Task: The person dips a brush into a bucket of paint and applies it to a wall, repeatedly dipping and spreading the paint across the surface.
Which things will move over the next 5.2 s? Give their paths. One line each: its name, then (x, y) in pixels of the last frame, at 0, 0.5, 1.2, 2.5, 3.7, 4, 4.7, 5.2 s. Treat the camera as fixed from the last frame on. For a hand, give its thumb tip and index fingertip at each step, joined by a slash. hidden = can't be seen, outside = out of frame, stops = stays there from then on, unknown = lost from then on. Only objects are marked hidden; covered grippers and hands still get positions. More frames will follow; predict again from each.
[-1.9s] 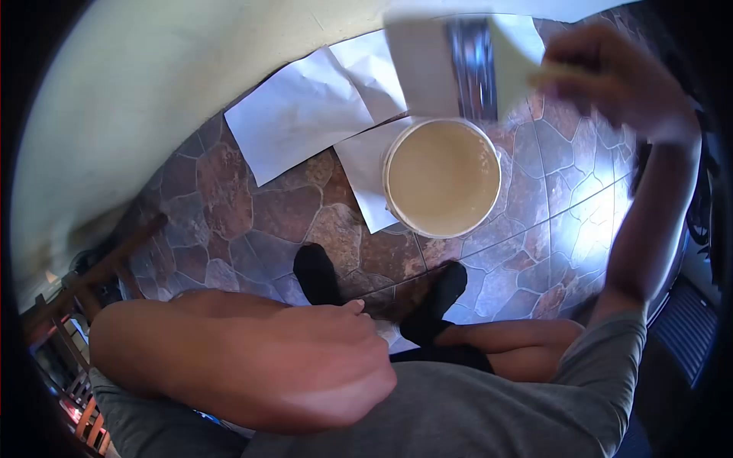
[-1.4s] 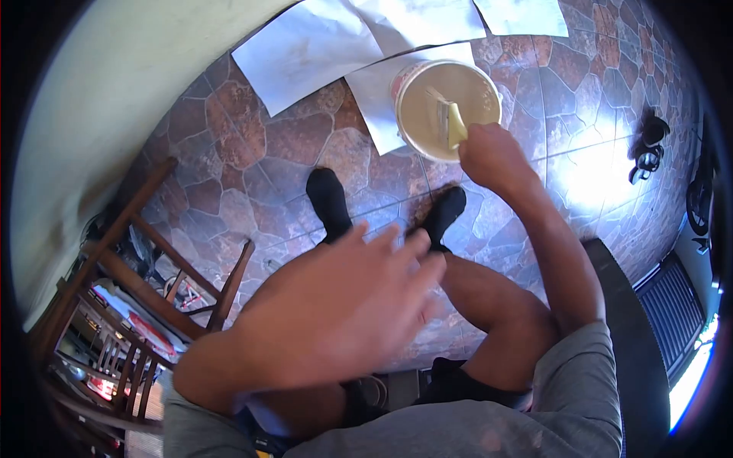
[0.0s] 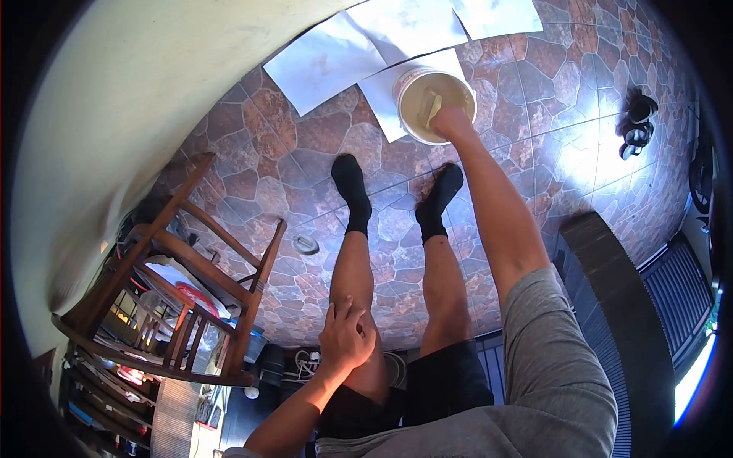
wide paintbrush with yellow handle: (432, 109) (452, 128) (452, 134) (453, 136) outside hidden outside outside
left hand: (366, 329)/(362, 312) (371, 341)/(344, 316) (372, 318)/(348, 296) (376, 316)/(352, 291) (373, 315)/(351, 291) (374, 313)/(352, 287) (367, 313)/(349, 288) unknown
right hand: (435, 122)/(438, 123) (457, 144)/(457, 152) (457, 152)/(456, 156) (461, 155)/(461, 157) outside unknown

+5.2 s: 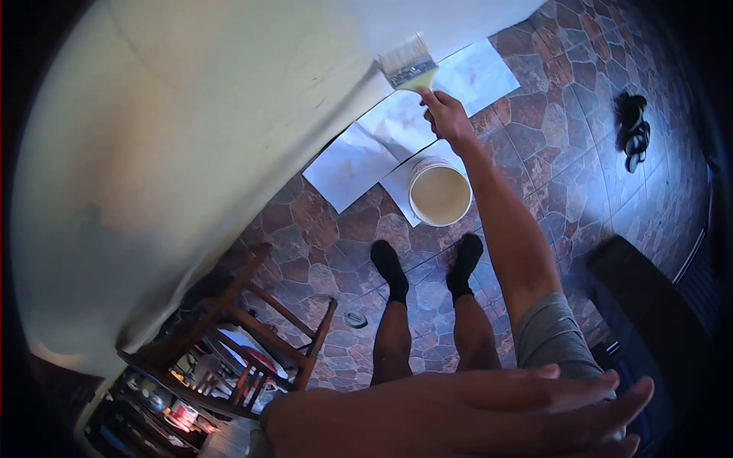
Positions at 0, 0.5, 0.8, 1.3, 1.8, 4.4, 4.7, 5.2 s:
wide paintbrush with yellow handle: (415, 74) (409, 51) hidden (412, 68) hidden hidden hidden hidden
left hand: outside/(520, 409) outside (379, 345)/(400, 330) (420, 390)/(390, 362) (415, 388)/(387, 360) unknown
right hand: (422, 89)/(423, 107) (423, 66)/(427, 86) unknown

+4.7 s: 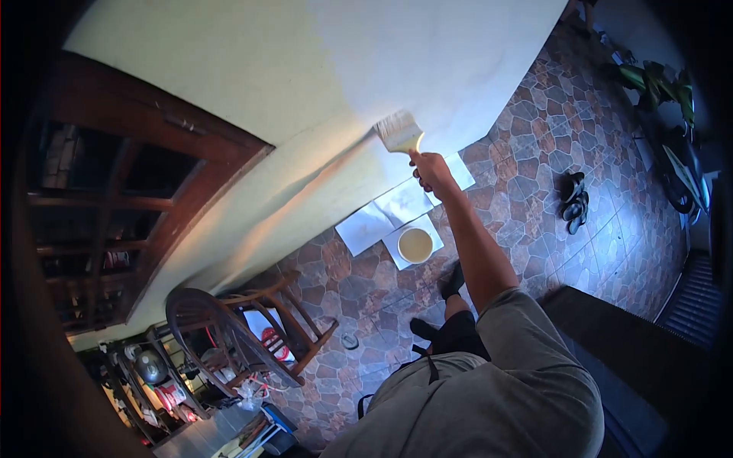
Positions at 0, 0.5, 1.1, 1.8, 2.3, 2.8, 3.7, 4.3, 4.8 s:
wide paintbrush with yellow handle: (403, 139) (367, 27) (369, 29) (384, 87) outside (394, 39) outside (426, 89) (370, 85)
right hand: (410, 148)/(410, 164) (389, 54)/(385, 90) (392, 43)/(394, 79) (399, 94)/(401, 120) outside/(389, 20) (414, 48)/(421, 89) (455, 16)/(452, 64) (432, 102)/(443, 125) (388, 110)/(400, 111)

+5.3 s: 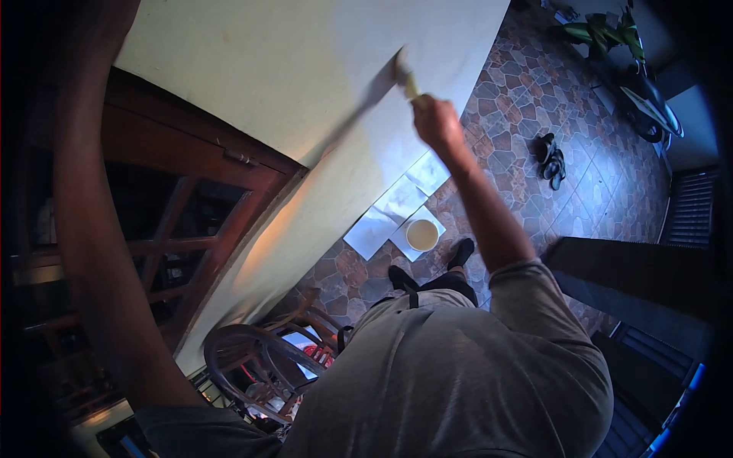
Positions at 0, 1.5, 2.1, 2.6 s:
wide paintbrush with yellow handle: (407, 79) (397, 97) (442, 83) (403, 108)
right hand: (420, 103)/(424, 106) (415, 125)/(417, 129) (448, 105)/(448, 109) (425, 114)/(430, 114)

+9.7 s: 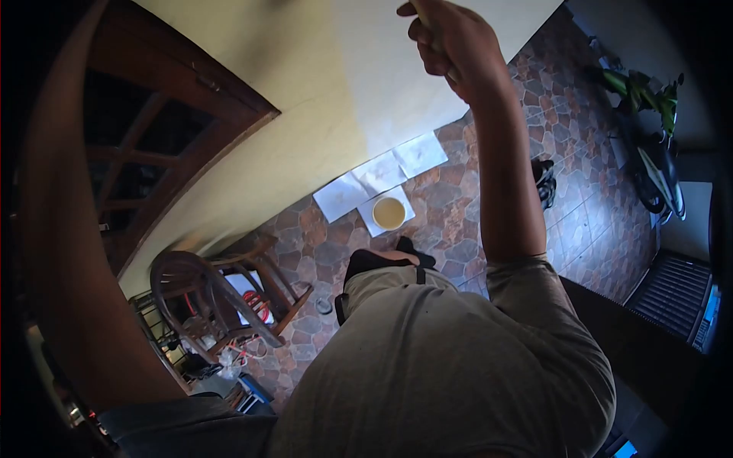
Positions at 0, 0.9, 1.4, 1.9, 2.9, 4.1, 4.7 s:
wide paintbrush with yellow handle: (421, 14) (390, 14) (388, 49) (400, 93) (407, 120) (415, 69) (406, 14)
right hand: outside/(403, 16) (402, 26)/(397, 51) (400, 66)/(389, 84) (404, 100)/(401, 117) (410, 120)/(410, 135) (424, 76)/(422, 95) (427, 31)/(411, 51)

